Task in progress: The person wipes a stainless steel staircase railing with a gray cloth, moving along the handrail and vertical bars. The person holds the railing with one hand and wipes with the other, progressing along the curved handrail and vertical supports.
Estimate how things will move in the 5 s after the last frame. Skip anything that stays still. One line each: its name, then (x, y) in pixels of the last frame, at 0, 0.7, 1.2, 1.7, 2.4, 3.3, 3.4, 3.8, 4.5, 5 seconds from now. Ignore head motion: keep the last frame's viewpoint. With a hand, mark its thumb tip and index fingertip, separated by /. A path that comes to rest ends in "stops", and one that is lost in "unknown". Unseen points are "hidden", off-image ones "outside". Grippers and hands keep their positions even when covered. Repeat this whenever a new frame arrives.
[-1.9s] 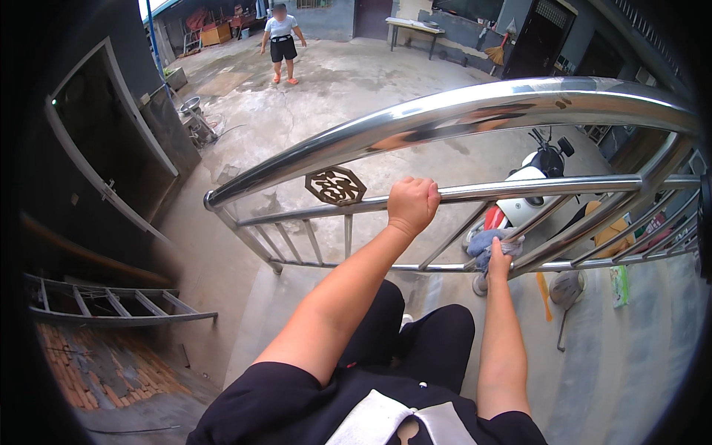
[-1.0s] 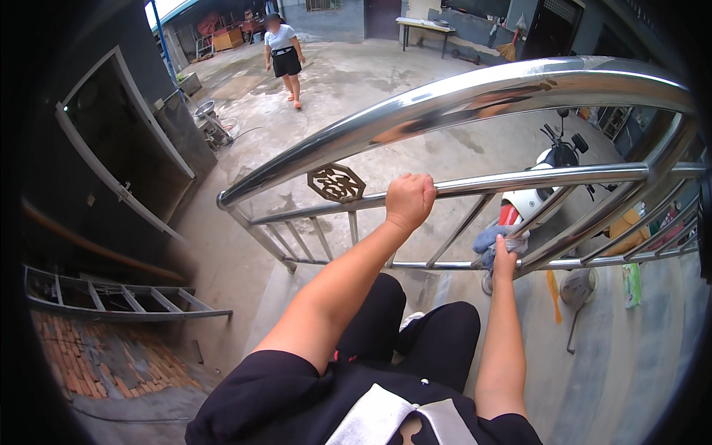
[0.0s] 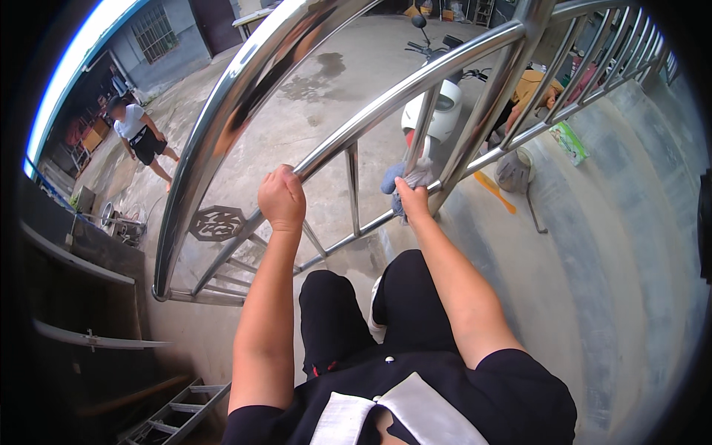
gray cleaning cloth: (405, 180) (438, 100) (405, 176) (401, 197) (415, 202) (347, 119) (346, 117) (337, 152) (271, 225) (293, 186)
left hand: (288, 167)/(295, 177) (284, 169)/(292, 176) (286, 168)/(294, 176) (288, 171)/(297, 177) (295, 169)/(297, 174) (290, 170)/(295, 172) (290, 169)/(295, 170) (306, 203)/(295, 182) (266, 231)/(270, 217) (320, 197)/(295, 165)
right hand: (398, 177)/(403, 174) (419, 106)/(421, 98) (403, 169)/(409, 163) (396, 193)/(404, 182) (412, 200)/(411, 191) (346, 148)/(345, 117) (345, 148)/(345, 117) (339, 177)/(331, 146) (307, 195)/(297, 182) (342, 113)/(356, 114)

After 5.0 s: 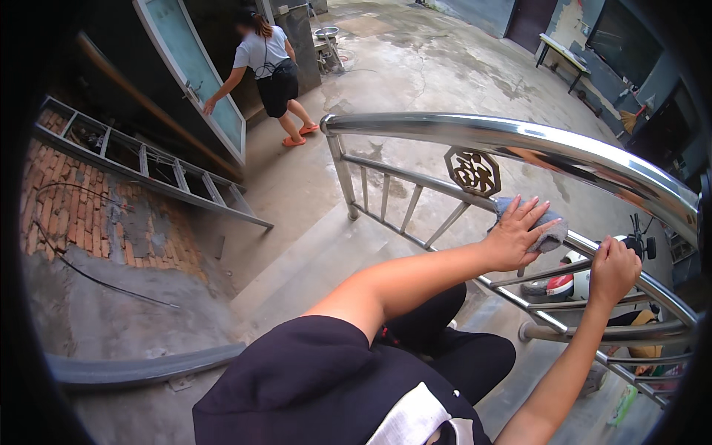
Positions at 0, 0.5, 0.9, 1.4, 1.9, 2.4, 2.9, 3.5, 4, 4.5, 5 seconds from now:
gray cleaning cloth: (536, 225) (520, 217) (490, 223) (427, 181) (438, 194) (435, 200) (441, 187) (440, 193) (429, 198) (436, 183) (433, 184)
left hand: (536, 253)/(556, 220) (513, 235)/(532, 205) (476, 235)/(497, 224) (438, 188)/(437, 170) (449, 212)/(448, 187) (445, 208)/(447, 198) (447, 196)/(448, 187) (443, 200)/(444, 191) (436, 204)/(435, 198) (440, 196)/(441, 188) (443, 194)/(437, 174)

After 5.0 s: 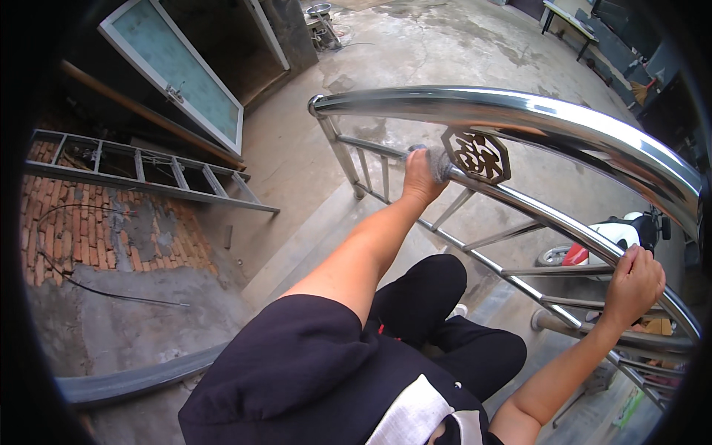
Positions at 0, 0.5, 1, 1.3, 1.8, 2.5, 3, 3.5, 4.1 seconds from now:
gray cleaning cloth: (434, 164) (433, 162) (425, 172) (420, 173) (423, 171) (424, 160) (420, 153) (420, 161) (411, 161)
left hand: (446, 174)/(439, 152) (443, 176)/(438, 164) (428, 181)/(427, 170) (423, 181)/(420, 177) (425, 182)/(423, 169) (427, 178)/(421, 166) (421, 168)/(419, 164) (414, 175)/(415, 167) (402, 175)/(402, 167)
right hand: (636, 247)/(636, 257) (636, 247)/(636, 255) (635, 246)/(635, 256) (634, 246)/(633, 256) (625, 242)/(630, 259) (624, 240)/(628, 256) (622, 239)/(626, 254) (622, 240)/(626, 254) (624, 245)/(628, 257)

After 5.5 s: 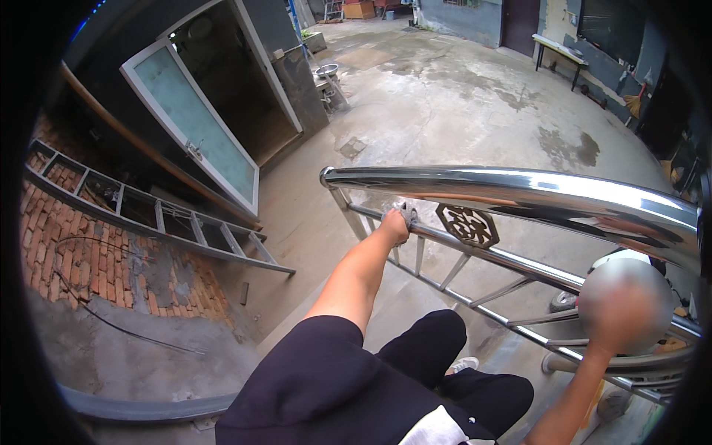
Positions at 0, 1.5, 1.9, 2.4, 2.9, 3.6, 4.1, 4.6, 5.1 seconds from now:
gray cleaning cloth: (403, 217) (416, 236) (414, 233) (419, 226) (392, 235) (593, 197) hidden (672, 218) (570, 196)
left hand: (403, 231)/(401, 228) (419, 242)/(427, 233) (419, 243)/(424, 231) (427, 236)/(428, 222) (397, 247)/(398, 240) (613, 238)/(610, 189) unknown
right hand: (619, 283)/(622, 290) (604, 284)/(613, 289) (603, 287)/(613, 291) (605, 284)/(613, 290) (603, 275)/(610, 281) (604, 273)/(612, 276) stops

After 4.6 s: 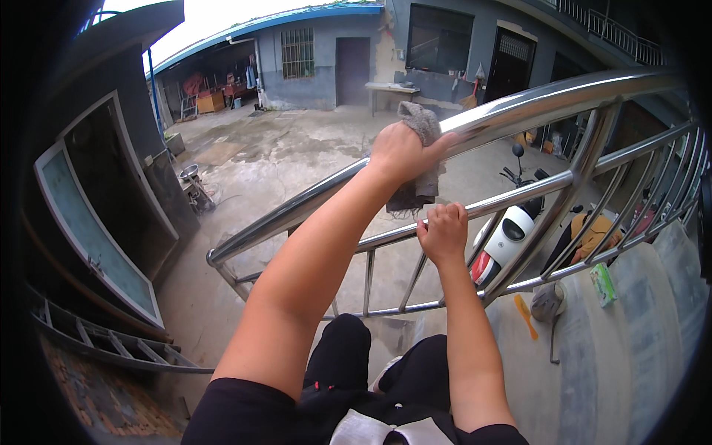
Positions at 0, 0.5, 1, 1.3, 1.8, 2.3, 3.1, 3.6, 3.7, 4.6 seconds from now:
gray cleaning cloth: (417, 150) (354, 184) (353, 182) (384, 169) (409, 160) (348, 188) (401, 161) (343, 190) (342, 188) (333, 202)
left hand: (460, 137)/(421, 144) (375, 164)/(362, 170) (378, 171)/(361, 170) (415, 178)/(399, 157) (415, 172)/(406, 136) (368, 196)/(354, 166) (428, 175)/(407, 140) (373, 177)/(351, 179) (370, 172)/(346, 183) (357, 152)/(355, 170)

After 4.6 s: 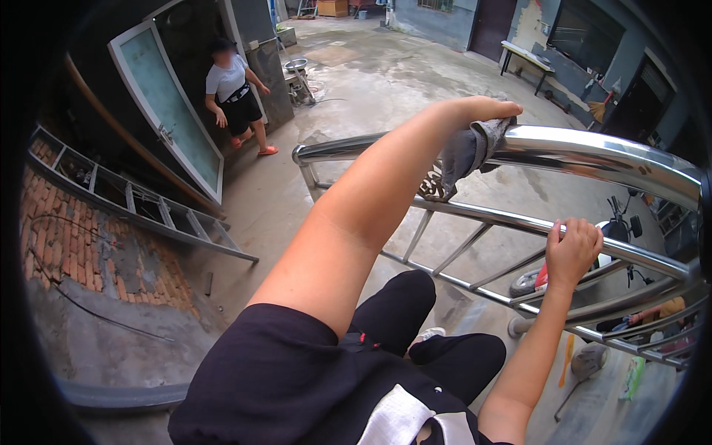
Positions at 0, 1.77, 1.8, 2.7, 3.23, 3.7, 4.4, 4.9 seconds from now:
gray cleaning cloth: (469, 150) (473, 145) (474, 145) (451, 130) (448, 130) (413, 141) (367, 142) (354, 147)
left hand: (521, 110)/(505, 127) (509, 103)/(499, 122) (508, 103)/(498, 121) (473, 91)/(475, 104) (449, 107)/(458, 115) (415, 132)/(417, 118) (362, 122)/(364, 133) (363, 116)/(362, 129)
right hand: (560, 222)/(567, 228) (559, 221)/(566, 229) (559, 221)/(566, 229) (549, 219)/(557, 222) (548, 219)/(557, 221) (549, 220)/(558, 225) (554, 221)/(562, 230) (542, 214)/(556, 233)

